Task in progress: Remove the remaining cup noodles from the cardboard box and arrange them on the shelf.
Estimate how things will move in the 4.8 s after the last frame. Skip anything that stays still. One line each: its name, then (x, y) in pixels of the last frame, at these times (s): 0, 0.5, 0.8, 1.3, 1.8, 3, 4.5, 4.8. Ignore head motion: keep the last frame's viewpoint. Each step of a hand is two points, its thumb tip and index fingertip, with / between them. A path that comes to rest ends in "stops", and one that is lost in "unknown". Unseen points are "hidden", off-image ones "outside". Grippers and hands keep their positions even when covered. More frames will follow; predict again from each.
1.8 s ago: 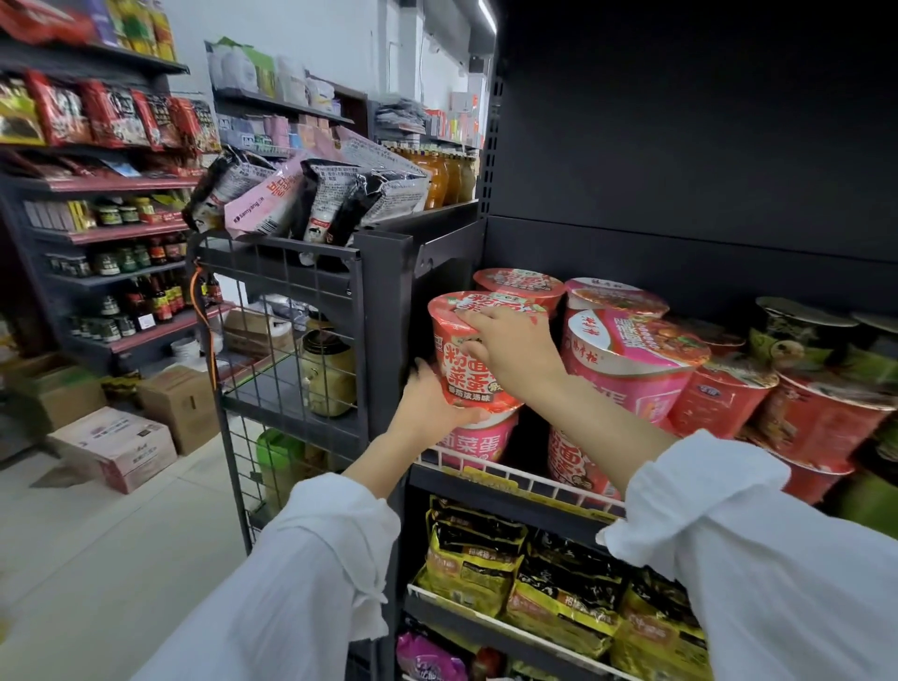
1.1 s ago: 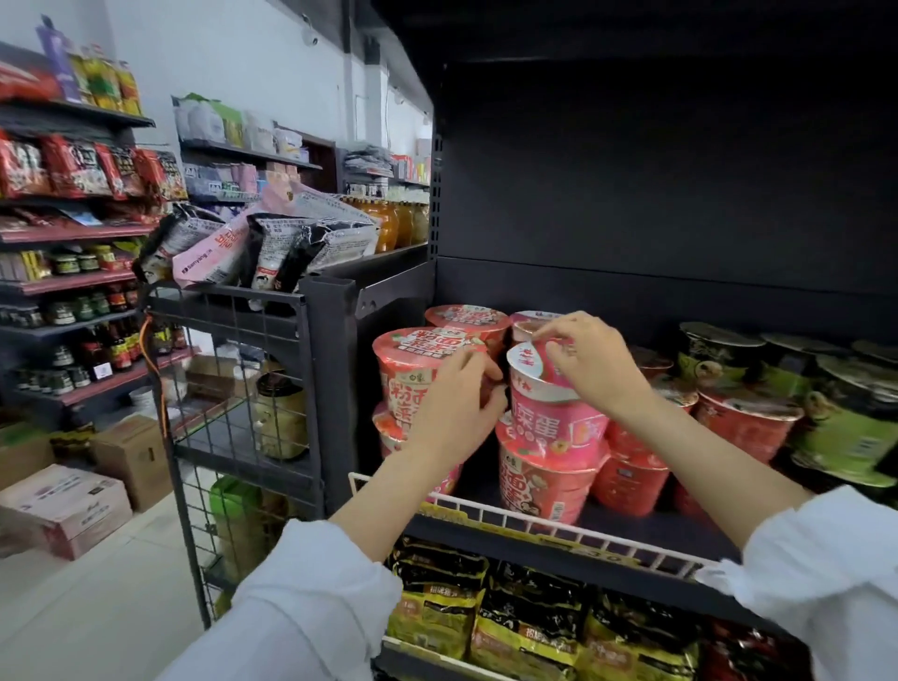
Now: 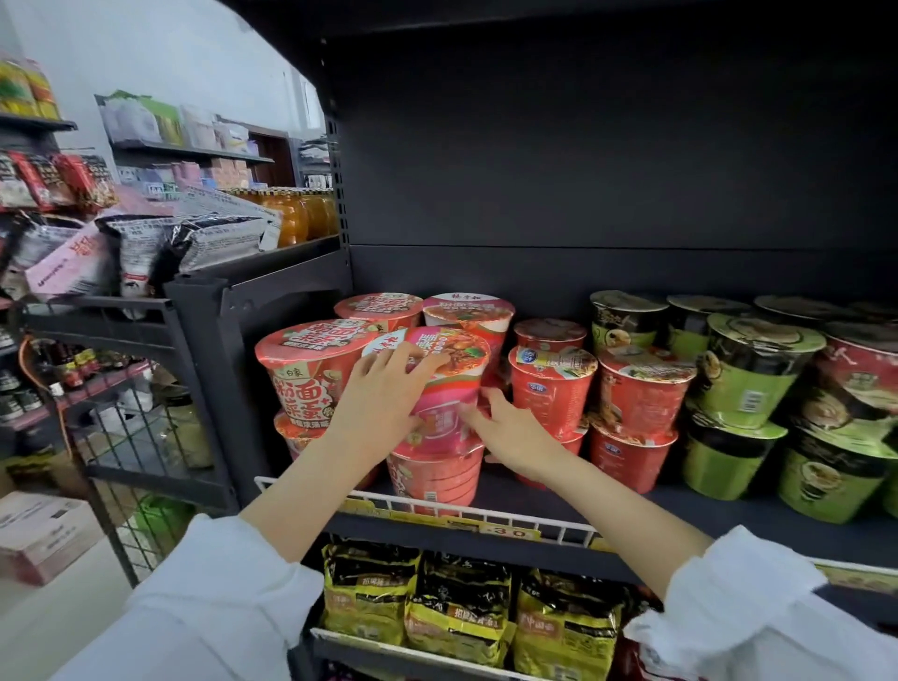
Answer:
large pink noodle bowl: (469, 320) (469, 320) (469, 320) (469, 320) (464, 335) (472, 333) (484, 334) (481, 319)
small red noodle cup: (551, 389) (557, 395) (574, 390) stops
left hand: (425, 410)/(445, 344) (522, 407)/(516, 399) (496, 420)/(486, 407) (501, 403)/(496, 381) (493, 384)/(495, 385) (487, 394)/(474, 379) (504, 415)/(512, 394) (428, 452)/(437, 449)
right hand: (456, 401)/(470, 390) (525, 373)/(521, 364) (546, 375)/(538, 362) (541, 377)/(541, 364) (496, 327)/(467, 311) (500, 323)/(476, 308) (491, 342)/(465, 308) (471, 385)/(437, 330)

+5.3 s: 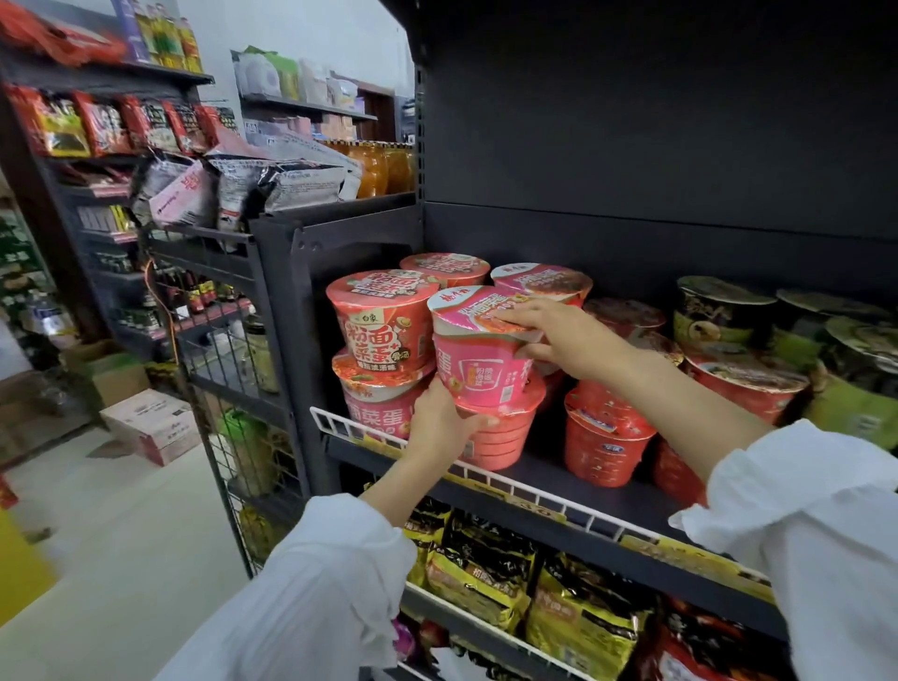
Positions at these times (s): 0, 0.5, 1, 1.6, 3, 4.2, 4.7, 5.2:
large red noodle bowl: (494, 427) (487, 427) (483, 430) (484, 429) (494, 432) (467, 425) stops
small red noodle cup: (623, 393) (623, 393) (623, 393) (623, 393) (623, 393) (603, 374) (588, 366) (588, 366)
small red noodle cup: (623, 316) (623, 316) (623, 316) (623, 316) (623, 316) (623, 316) (628, 334) (620, 335)
left hand: (499, 419)/(456, 374) (442, 409)/(437, 384) (467, 413)/(447, 388) (481, 405)/(462, 381) (488, 407)/(480, 398) (596, 368)/(620, 340) (614, 417)/(650, 398) (637, 418)/(629, 398)
right hand: (515, 350)/(491, 307) (521, 352)/(491, 308) (469, 347)/(486, 313) (470, 347)/(494, 306) (460, 354)/(486, 290) (650, 350)/(628, 335) (662, 334)/(627, 298) (661, 319)/(626, 319)

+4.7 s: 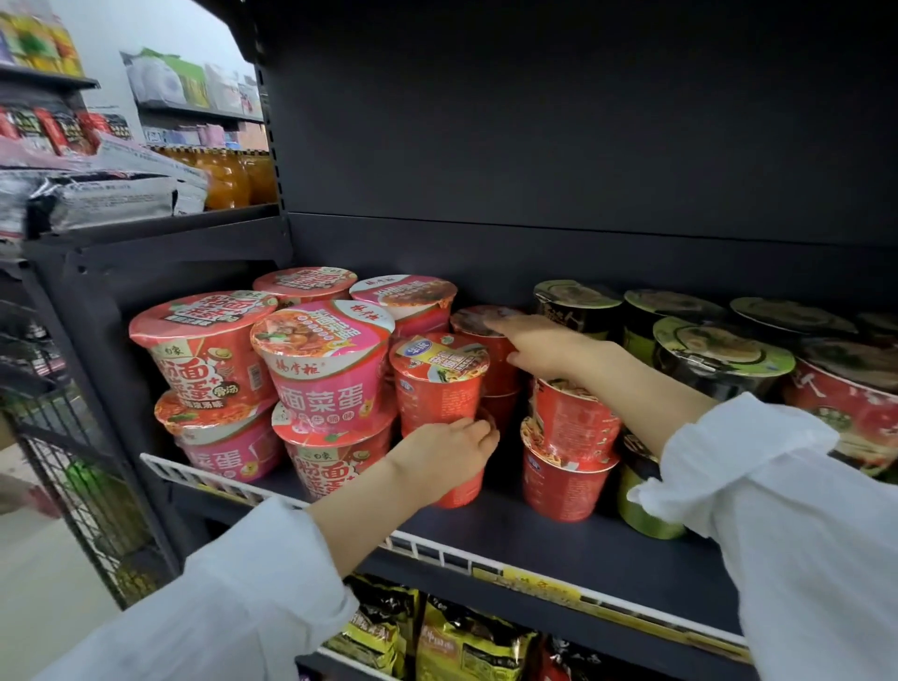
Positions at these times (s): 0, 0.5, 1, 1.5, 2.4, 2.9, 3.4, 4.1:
left hand: (465, 438)/(505, 414) (503, 434)/(500, 412) (514, 435)/(525, 403) (518, 448)/(525, 413) (487, 447)/(496, 410) (506, 429)/(507, 415) (490, 430)/(490, 418) (499, 425)/(498, 417)
right hand: (511, 346)/(480, 309) (517, 329)/(489, 330) (524, 327)/(499, 333) (521, 336)/(502, 333) (488, 336)/(505, 339) (517, 341)/(514, 340) (506, 345)/(519, 343) (501, 338)/(514, 335)

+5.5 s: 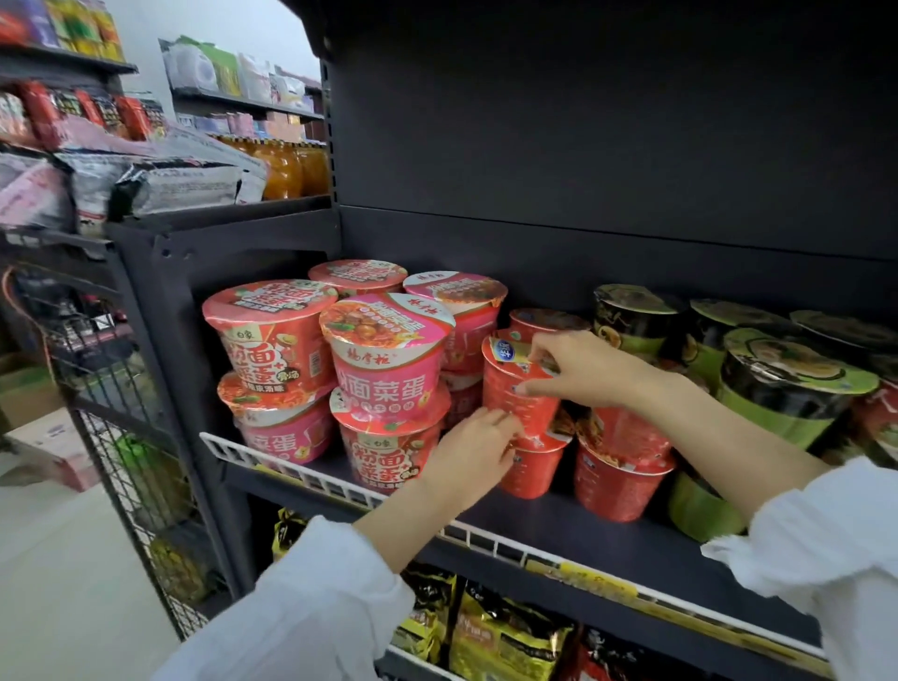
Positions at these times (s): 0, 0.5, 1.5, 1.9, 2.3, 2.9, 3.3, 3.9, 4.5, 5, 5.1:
small red noodle cup: (522, 385) (518, 392) (516, 397) (515, 395) (511, 392) (512, 392) (502, 390) (504, 392) (502, 380) stops
small red noodle cup: (532, 462) (516, 469) (508, 474) (506, 469) (502, 468) (511, 467) (499, 467) stops
small red noodle cup: (634, 428) (634, 428) (634, 428) (634, 428) (634, 428) (634, 428) (634, 428) (634, 428) (631, 411) stops
left hand: (509, 438)/(519, 423) (494, 460)/(498, 446) (504, 466)/(498, 438) (489, 434)/(486, 418) (481, 431)/(490, 413) (500, 453)/(482, 443) (487, 438)/(478, 425) (478, 430)/(476, 425) (595, 397)/(615, 354) (610, 393)/(624, 356) (614, 388)/(624, 358)
right hand: (519, 388)/(534, 363) (531, 388)/(511, 359) (503, 393)/(497, 363) (513, 397)/(495, 355) (506, 397)/(507, 350) (495, 399)/(510, 351) (491, 404)/(501, 347) (504, 409)/(502, 346) (630, 436)/(641, 366) (618, 417)/(637, 378) (622, 415)/(639, 381)

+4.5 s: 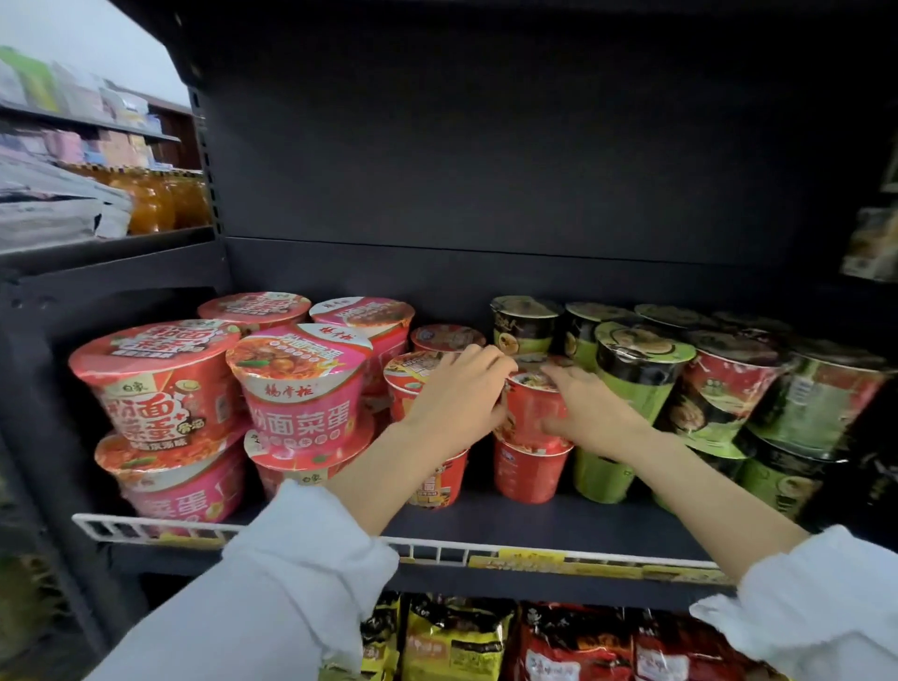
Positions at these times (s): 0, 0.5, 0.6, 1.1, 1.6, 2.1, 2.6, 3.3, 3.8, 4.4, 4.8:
small red noodle cup: (536, 402) (539, 399) (539, 401) (537, 401) (523, 402) (517, 406) (515, 408) stops
left hand: (508, 394)/(518, 355) (518, 390)/(524, 356) (521, 384)/(524, 358) (480, 363)/(478, 354) (498, 397)/(516, 350) (517, 373)/(511, 373) (530, 402)/(532, 371) (523, 328)/(537, 304) (504, 323)/(521, 313) (508, 319)/(516, 304) (505, 325)/(515, 303)
right hand: (539, 423)/(538, 363) (527, 409)/(537, 373) (530, 406)/(539, 375) (509, 392)/(535, 371) (500, 381)/(517, 372) (560, 380)/(555, 380) (586, 430)/(574, 422) (559, 405)/(545, 393) (563, 403)/(545, 393) (550, 400)/(537, 397) (553, 399)/(533, 390)

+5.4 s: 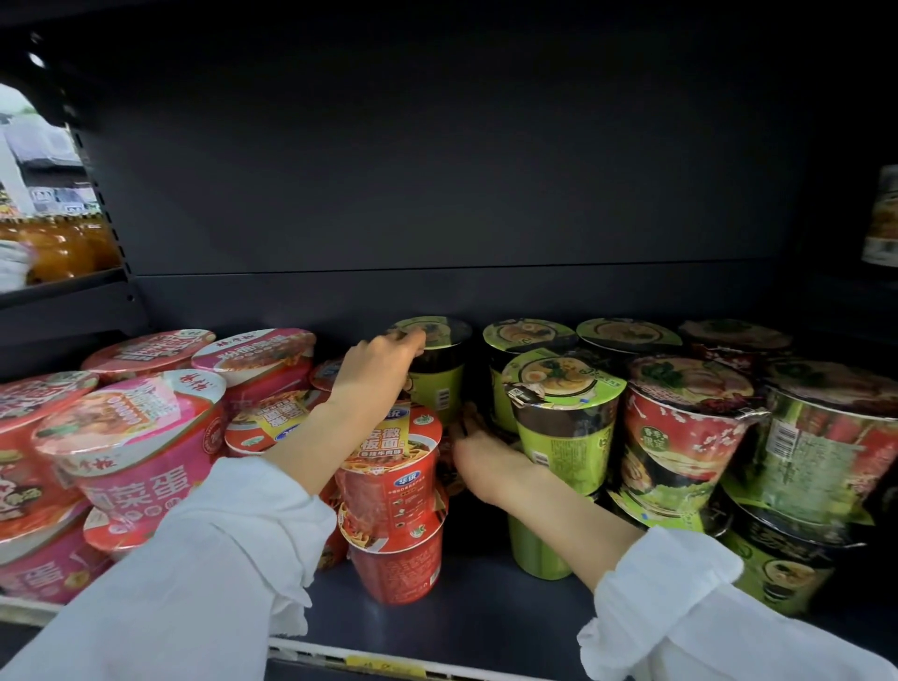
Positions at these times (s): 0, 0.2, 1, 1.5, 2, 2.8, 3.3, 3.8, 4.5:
small red noodle cup: (389, 470) (389, 470) (389, 470) (389, 470) (395, 472) (413, 460) (411, 457) (405, 446) (403, 452)
small red noodle cup: (396, 562) (396, 562) (396, 562) (396, 562) (392, 567) (414, 543) stops
left hand: (401, 356)/(415, 337) (410, 347)/(416, 339) (415, 354)/(426, 325) (418, 359)/(418, 320) (347, 497)/(384, 421) (392, 455)/(414, 419) (379, 460)/(400, 411) (383, 443)/(396, 401) (369, 466)/(401, 411)
right hand: (471, 458)/(454, 405) (470, 465)/(457, 432) (459, 456)/(450, 432) (461, 464)/(441, 411) (377, 573)/(413, 477) (401, 528)/(448, 484) (387, 516)/(462, 460) (383, 528)/(456, 465) (380, 513)/(446, 446)

